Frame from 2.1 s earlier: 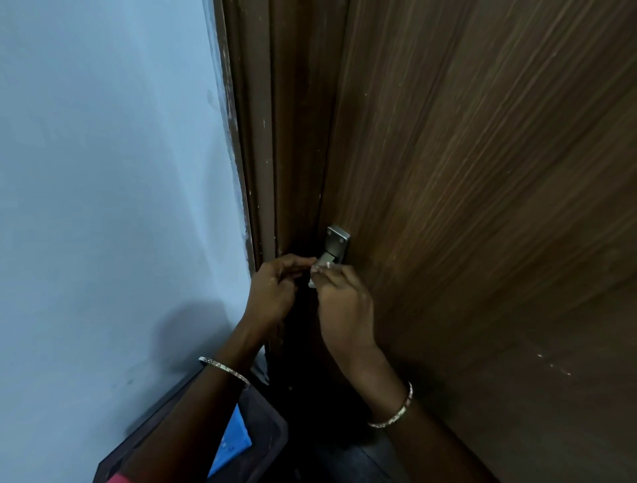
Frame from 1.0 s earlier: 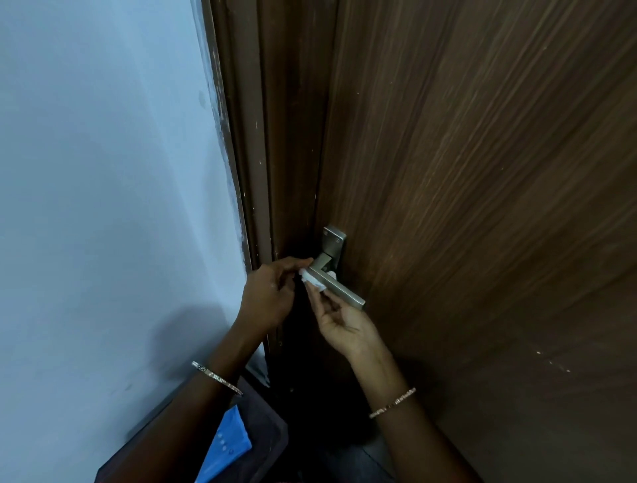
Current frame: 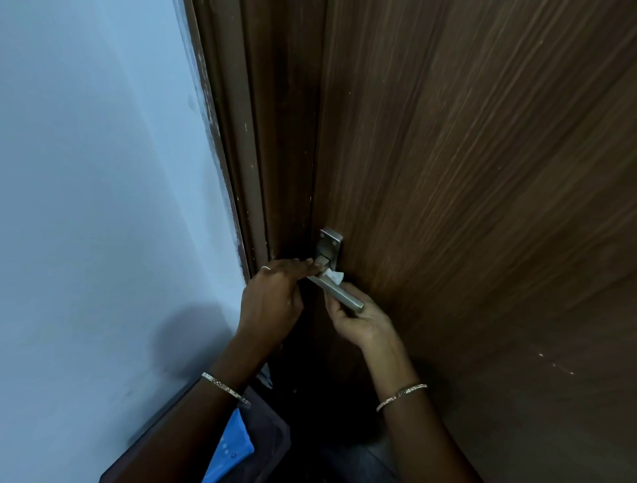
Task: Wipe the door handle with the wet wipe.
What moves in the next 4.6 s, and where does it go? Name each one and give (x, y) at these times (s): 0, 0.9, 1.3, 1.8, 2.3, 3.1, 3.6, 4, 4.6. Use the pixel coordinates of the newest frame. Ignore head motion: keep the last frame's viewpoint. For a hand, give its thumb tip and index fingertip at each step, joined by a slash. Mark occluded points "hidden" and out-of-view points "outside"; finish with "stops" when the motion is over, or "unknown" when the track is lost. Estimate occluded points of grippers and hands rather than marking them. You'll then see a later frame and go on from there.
white wet wipe: (332, 276) (337, 262) (319, 241) (310, 256) (322, 266) (343, 284) (327, 265) (323, 279) (314, 261)
left hand: (292, 286)/(318, 263) (332, 269)/(331, 249) (312, 245)/(313, 235) (300, 276)/(310, 254) (310, 288)/(314, 280) (291, 286)/(298, 264) (279, 289)/(304, 262) (279, 291)/(305, 264) (281, 283)/(305, 263)
right hand: (341, 283)/(329, 288) (343, 269)/(349, 260) (344, 279)/(344, 264) (344, 295)/(342, 281) (344, 295)/(342, 283) (369, 291)/(352, 277) (336, 264)/(340, 258) (329, 270)/(330, 272) (324, 257)/(325, 249)

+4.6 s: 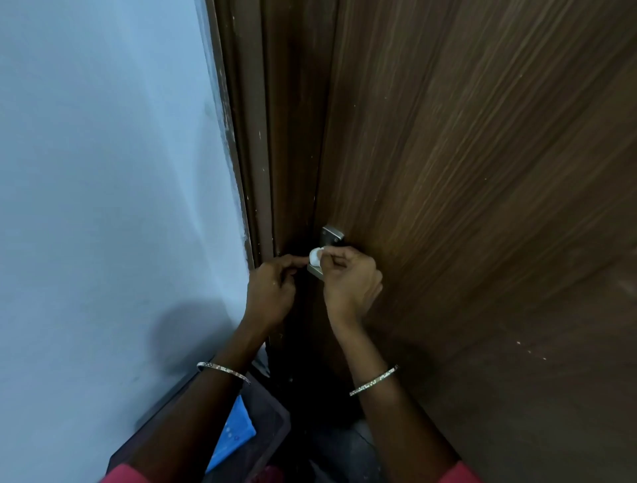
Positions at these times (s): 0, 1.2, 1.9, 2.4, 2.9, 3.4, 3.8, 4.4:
white wet wipe: (317, 257) (306, 260) (316, 280) (363, 307) (353, 300) (344, 292) (341, 306) (315, 279)
left hand: (286, 277)/(308, 258) (298, 264)/(304, 255) (316, 285)/(313, 279) (323, 293)/(335, 278) (297, 270)/(318, 252) (296, 270)/(316, 251) (294, 275)/(319, 253) (293, 278)/(320, 253)
right hand: (326, 253)/(327, 246) (343, 288)/(340, 275) (361, 309)/(358, 289) (365, 313)/(360, 305) (347, 304)/(345, 272) (347, 295)/(346, 284) (350, 311)/(345, 301) (318, 284)/(316, 274)

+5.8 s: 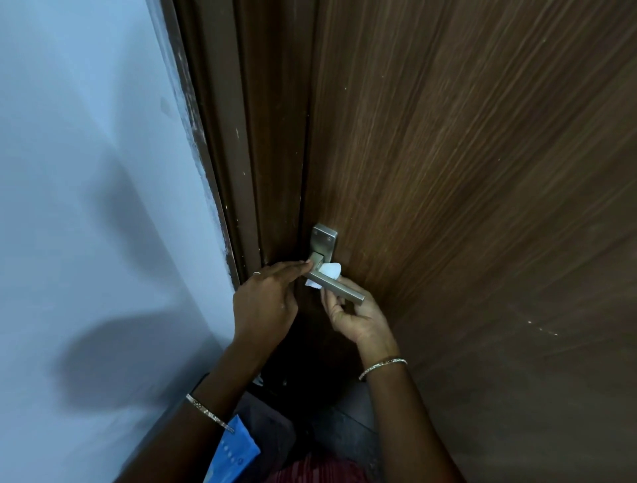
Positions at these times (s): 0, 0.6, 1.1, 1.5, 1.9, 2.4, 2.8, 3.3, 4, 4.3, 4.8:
white wet wipe: (325, 274) (324, 278) (328, 271) (324, 258) (319, 236) (329, 224) (321, 226) (307, 243) (329, 281) (305, 272) (334, 281)
left hand: (289, 282)/(312, 260) (288, 286)/(311, 261) (286, 287)/(310, 261) (285, 289)/(310, 260) (294, 275)/(301, 243) (318, 233)/(317, 217) (312, 242)/(313, 220) (307, 251)/(309, 262) (314, 283)/(325, 280) (312, 278)/(314, 271) (328, 291)/(334, 282)
right hand: (333, 277)/(324, 279) (331, 277)/(329, 279) (334, 267)/(336, 265) (336, 248)/(336, 242) (334, 227)/(331, 220) (351, 283)/(345, 275) (349, 293)/(344, 282) (349, 293)/(343, 283) (349, 294)/(347, 283) (349, 294)/(348, 282) (368, 298)/(361, 285)

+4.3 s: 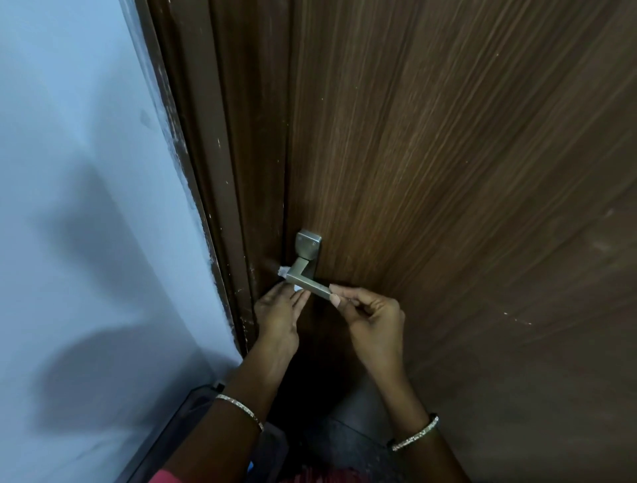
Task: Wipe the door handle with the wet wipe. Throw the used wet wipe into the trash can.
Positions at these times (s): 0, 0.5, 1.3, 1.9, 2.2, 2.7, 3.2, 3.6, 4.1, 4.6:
white wet wipe: (291, 278) (320, 285) (330, 283) (329, 288) (332, 329) outside outside outside outside hidden
left hand: (298, 283)/(300, 276) (314, 295)/(320, 286) (282, 301)/(290, 285) (281, 309)/(288, 289) (309, 335)/(312, 312) outside outside outside outside outside
right hand: (335, 296)/(333, 285) (354, 300)/(346, 287) (350, 317)/(334, 285) (353, 322)/(335, 291) (345, 348)/(335, 328) outside outside outside outside outside

